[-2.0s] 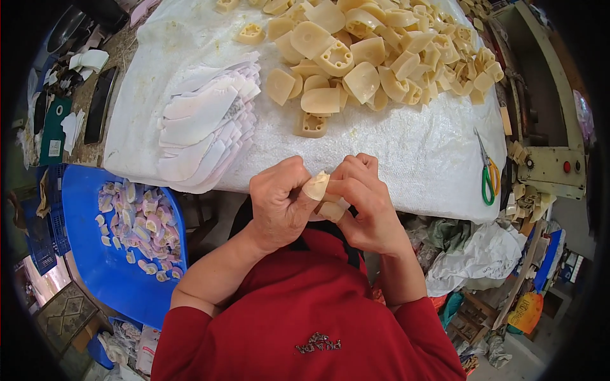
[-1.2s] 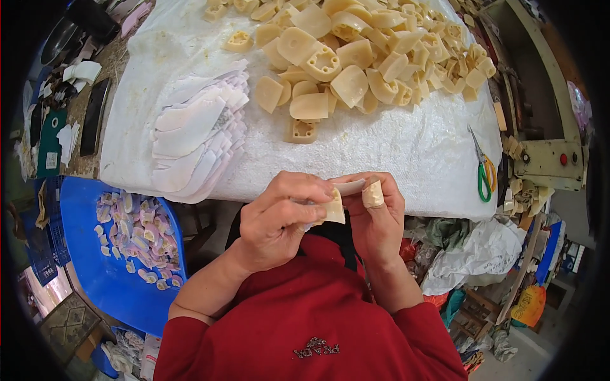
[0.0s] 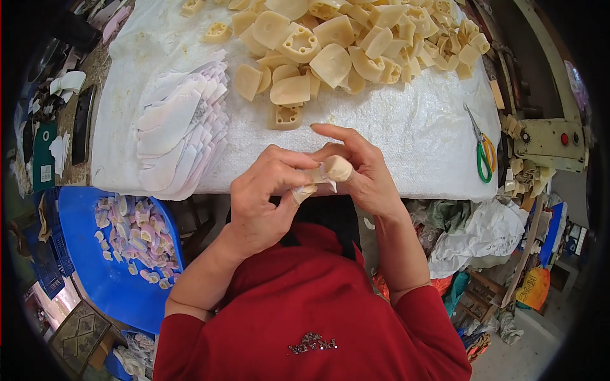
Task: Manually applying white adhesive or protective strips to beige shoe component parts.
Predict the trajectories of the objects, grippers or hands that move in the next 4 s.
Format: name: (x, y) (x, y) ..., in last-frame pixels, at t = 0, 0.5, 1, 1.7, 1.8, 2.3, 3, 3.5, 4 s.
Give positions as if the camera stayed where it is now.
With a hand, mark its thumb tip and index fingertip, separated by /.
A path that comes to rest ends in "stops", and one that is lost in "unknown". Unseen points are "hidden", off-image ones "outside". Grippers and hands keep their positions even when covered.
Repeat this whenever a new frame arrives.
beige plastic shoe heel: (322, 175) (310, 178) (314, 175) (300, 194) (305, 201) (297, 197) (301, 187) (315, 194) (309, 194)
white strip with pink face: (313, 175) (286, 180) (288, 180) (289, 177) (299, 186) (286, 179) (299, 178) (320, 177) (318, 176)
left hand: (310, 190)/(303, 188) (308, 177)/(300, 170) (293, 187)/(306, 186) (294, 192)/(292, 141) (284, 196)/(295, 144) (278, 188)/(286, 152) (325, 222)/(292, 148) (305, 206)/(322, 164) (328, 201)/(307, 174)
right hand: (319, 170)/(311, 141) (313, 182)/(315, 168) (324, 178)/(314, 149) (302, 215)/(308, 169) (325, 175)/(293, 171) (302, 199)/(281, 180) (300, 193)/(304, 157) (341, 161)/(334, 164) (329, 178)/(311, 168)

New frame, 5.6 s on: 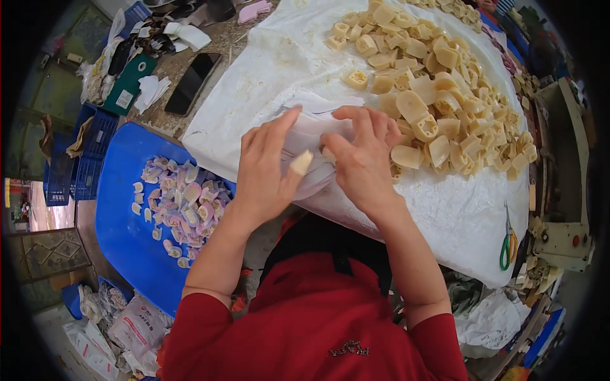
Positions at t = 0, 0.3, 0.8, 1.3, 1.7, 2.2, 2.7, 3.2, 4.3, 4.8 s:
beige plastic shoe heel: hidden hidden (462, 165) (451, 197) (448, 208) (408, 229) (409, 218) (399, 206) (403, 237) (390, 208)
white strip with purple face: (315, 133) (366, 147) (384, 192) (382, 196) (383, 192) (394, 201) (391, 201) (388, 204) (397, 230) (405, 194)
left hand: (303, 155)/(297, 110) (316, 154)/(293, 106) (378, 190)/(393, 188) (376, 196)/(386, 191) (375, 192)/(391, 186) (386, 211)/(404, 200) (389, 220)/(399, 205) (382, 209)/(389, 202) (401, 243)/(397, 233) (374, 212)/(385, 213)
right hand: (348, 154)/(327, 138) (388, 181)/(387, 167) (460, 181)/(475, 165) (446, 210)/(458, 191) (443, 213)/(457, 195) (408, 226)/(426, 221) (408, 213)/(428, 208) (407, 220)/(407, 210) (399, 237)/(405, 228) (406, 238)/(419, 223)

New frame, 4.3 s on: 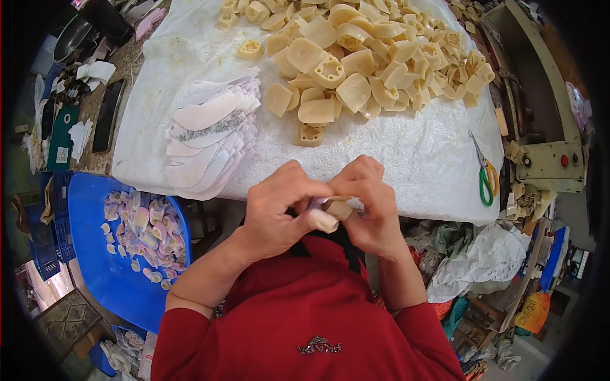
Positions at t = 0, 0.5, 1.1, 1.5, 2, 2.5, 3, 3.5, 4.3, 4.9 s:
beige plastic shoe heel: (336, 207) (308, 178) (340, 200) (329, 192) (334, 202) (332, 181) (339, 198) (344, 187) (333, 206) (320, 179)
white strip with purple face: (322, 202) (320, 157) (347, 191) (337, 196) (345, 211) (319, 183) (328, 195) (328, 187) (328, 189) (306, 178)
left hand: (334, 215)/(325, 205) (293, 188)/(298, 186) (323, 215)/(329, 212) (313, 201)/(313, 198) (320, 205)/(323, 206) (327, 186)/(323, 180) (331, 191)/(326, 187) (315, 208)/(324, 155) (318, 198)/(325, 155) (283, 170)/(309, 134)
right hand: (338, 205)/(334, 195) (338, 208)/(348, 186) (367, 202)/(348, 188) (350, 192)/(333, 181) (331, 191)/(326, 168) (335, 187)/(337, 172) (341, 198)/(347, 191) (340, 204)/(356, 160) (336, 188)/(316, 176) (345, 176)/(321, 155)

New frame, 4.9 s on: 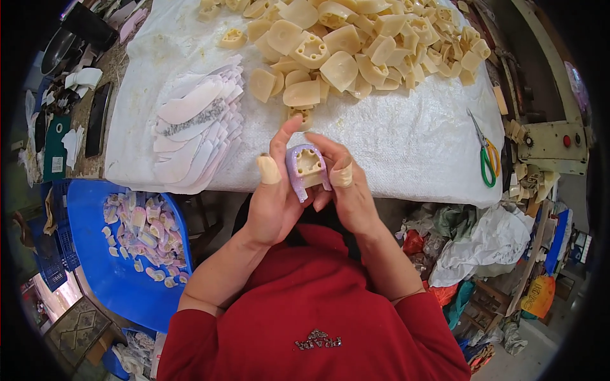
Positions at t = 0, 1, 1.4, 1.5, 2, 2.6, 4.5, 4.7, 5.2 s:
beige plastic shoe heel: (308, 165) (310, 181) (316, 184) (315, 180) (255, 187) hidden hidden hidden hidden
white strip with purple face: (294, 165) (306, 198) (322, 199) (320, 196) (268, 196) hidden hidden hidden hidden
beige plastic shoe heel: hidden hidden hidden hidden hidden hidden (395, 120) (403, 131) (326, 175)
white strip with pink face: (189, 104) (189, 104) (189, 104) (189, 104) (189, 104) (189, 104) (293, 146) (300, 147) (288, 149)
left hand: (266, 157)/(295, 119) (313, 195)/(312, 156) (327, 188)/(307, 161) (321, 179)/(308, 160) (273, 190)/(240, 169) (138, 205)/(119, 194) (280, 152)/(306, 142) (288, 154)/(310, 140) (287, 168)/(313, 145)
right hand: (335, 160)/(309, 140) (320, 165)/(323, 164) (329, 167)/(315, 158) (323, 163)/(315, 151) (285, 173)/(275, 151) (219, 99)/(202, 84) (401, 137)/(405, 110) (405, 140)/(414, 125) (329, 176)/(344, 165)

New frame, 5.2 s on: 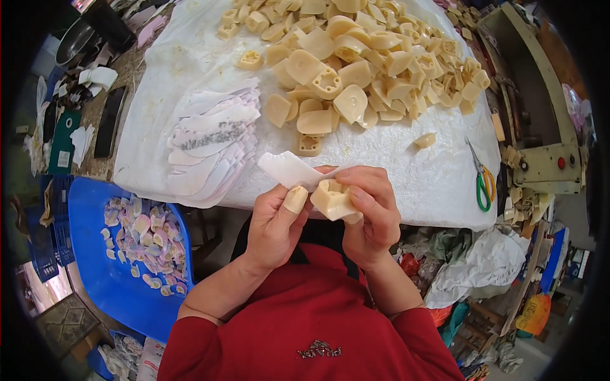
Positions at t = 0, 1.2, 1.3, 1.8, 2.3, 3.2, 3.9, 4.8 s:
beige plastic shoe heel: (334, 199) (316, 187) (314, 186) (332, 197) (331, 223) (324, 206) (303, 191) (328, 195)
white strip with pink face: (300, 173) (296, 190) (300, 190) (315, 201) (322, 216) hidden (317, 169) (337, 200)
left hand: (298, 191)/(322, 170) (295, 196)/(303, 181) (299, 198)/(303, 178) (313, 207)/(312, 190) (334, 226)/(322, 212) (316, 208)/(314, 205) (296, 200)/(295, 200) (316, 202)/(318, 205)
right hand: (336, 200)/(351, 191) (335, 201)/(329, 188) (332, 202)/(327, 189) (332, 208)/(331, 196) (330, 222)/(324, 213) (334, 214)/(326, 205) (330, 222)/(344, 201) (346, 199)/(330, 189)

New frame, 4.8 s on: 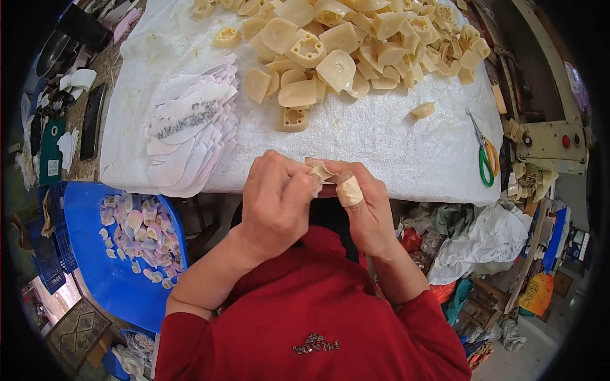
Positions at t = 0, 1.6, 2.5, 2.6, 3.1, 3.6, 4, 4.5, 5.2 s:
beige plastic shoe heel: (319, 172) (326, 175) (315, 192) (310, 190) (317, 205) (305, 182) (300, 171) (307, 174) (315, 186)
white strip with pink face: (329, 178) (311, 176) (304, 181) (302, 173) (296, 173) (289, 174) (283, 166) (309, 190) (321, 199)
left hand: (306, 181)/(308, 184) (322, 179)/(314, 177) (308, 187)/(323, 147) (304, 188)/(308, 150) (309, 207)/(312, 151) (297, 176)/(292, 137) (255, 163)/(294, 125) (324, 197)/(309, 150) (326, 191)/(314, 162)
right hand: (339, 176)/(321, 166) (327, 171)/(333, 165) (314, 209)/(314, 171) (308, 207)/(309, 169) (306, 186)/(300, 189) (313, 190)/(291, 159) (350, 164)/(320, 134) (327, 162)/(316, 159) (334, 163)/(318, 163)

